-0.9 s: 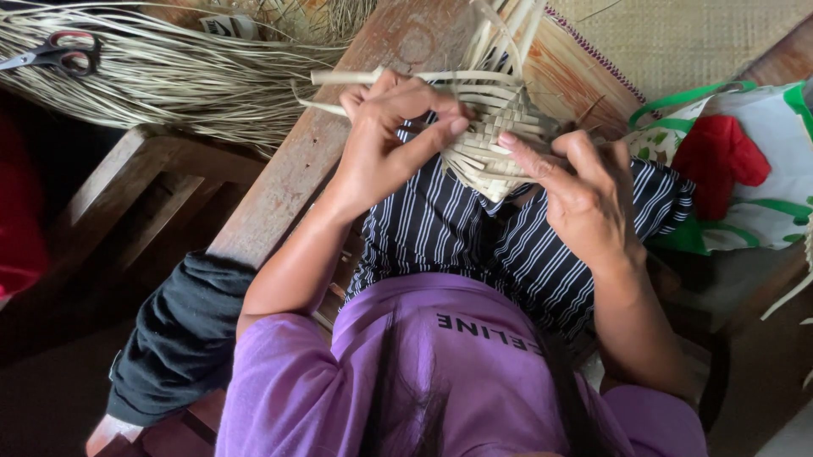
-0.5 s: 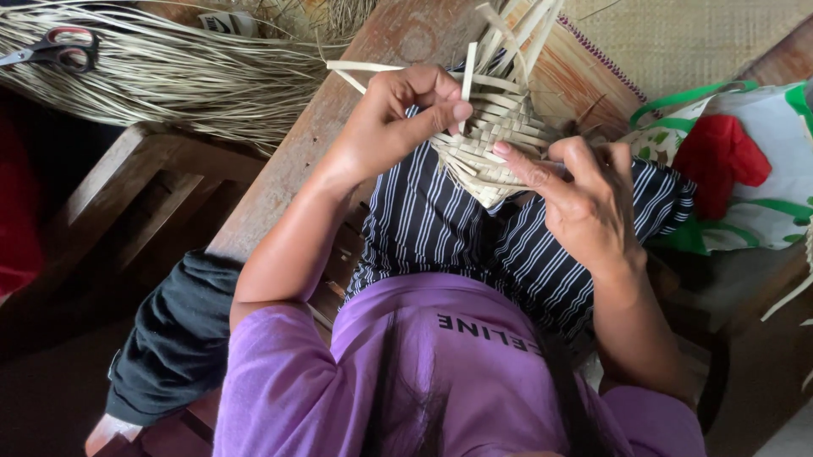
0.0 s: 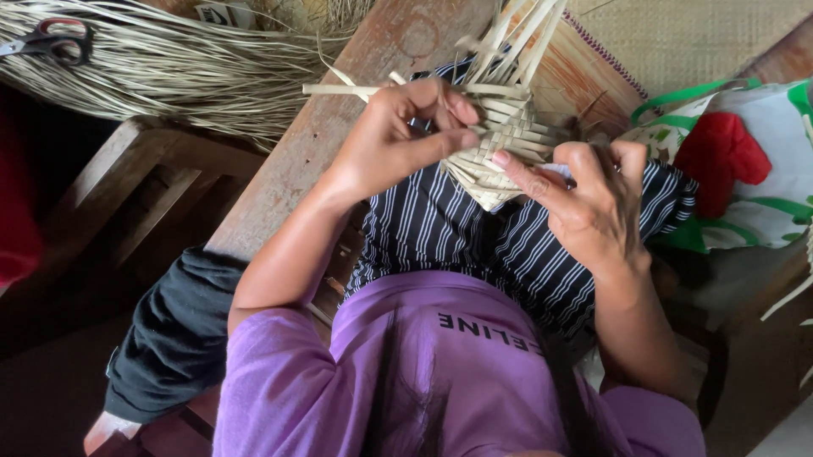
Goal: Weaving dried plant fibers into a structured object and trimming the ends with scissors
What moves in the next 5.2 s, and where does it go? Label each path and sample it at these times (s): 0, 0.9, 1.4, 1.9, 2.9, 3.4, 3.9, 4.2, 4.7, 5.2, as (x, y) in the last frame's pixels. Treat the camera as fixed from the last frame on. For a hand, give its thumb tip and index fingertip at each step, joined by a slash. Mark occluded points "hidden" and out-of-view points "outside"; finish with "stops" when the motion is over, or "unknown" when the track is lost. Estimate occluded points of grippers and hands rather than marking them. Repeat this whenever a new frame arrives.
woven palm-fiber basket: (498, 146) (493, 142) (498, 150) (489, 153) (521, 152) (503, 151) (536, 136) (555, 114) (556, 101) (521, 109)
small white-handled weaving tool: (553, 171) (562, 176) (561, 184) (558, 183) (579, 167) (552, 165) (616, 127) (647, 97) (631, 136) (586, 141)
left hand: (472, 138)/(473, 121) (418, 124)/(430, 103) (454, 138)/(444, 139) (455, 134)/(449, 138) (488, 165)/(501, 158) (475, 144)/(470, 150) (532, 101)/(509, 126) (545, 76)/(539, 95) (531, 96)/(552, 76) (509, 123)/(534, 112)
right hand: (544, 162)/(499, 157) (564, 168)/(516, 154) (553, 171)/(508, 165) (556, 175)/(510, 165) (542, 158)/(553, 170) (523, 162)/(538, 164) (569, 120)/(585, 134) (605, 88)/(618, 86) (589, 118)/(590, 106) (541, 135)/(539, 136)

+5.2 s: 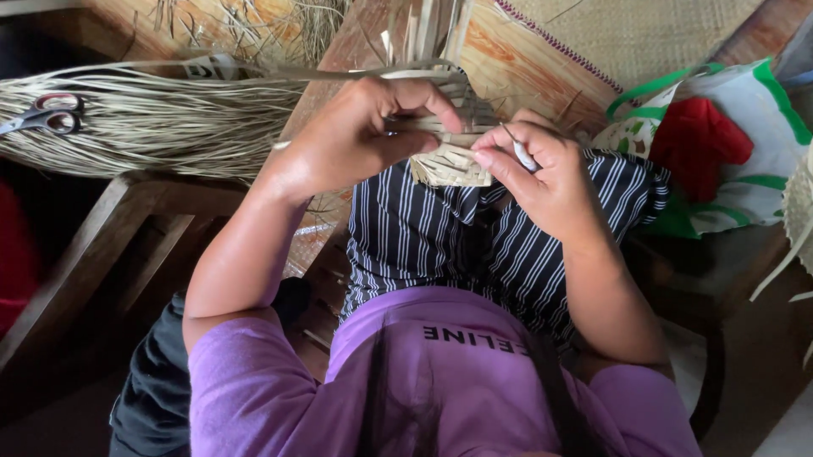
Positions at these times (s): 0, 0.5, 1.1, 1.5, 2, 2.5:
small white-handled weaving tool: (521, 152) (509, 128) hidden hidden hidden (496, 162)
left hand: (441, 145)/(460, 134) (442, 148)/(459, 144) (418, 143)/(420, 151) (427, 129)/(439, 104) (419, 137)/(444, 97) (440, 141)/(451, 95)
right hand: (478, 152)/(478, 153) (482, 141)/(489, 152) (497, 140)/(467, 117) (498, 140)/(461, 128) (485, 146)/(450, 139) (481, 149)/(449, 147)

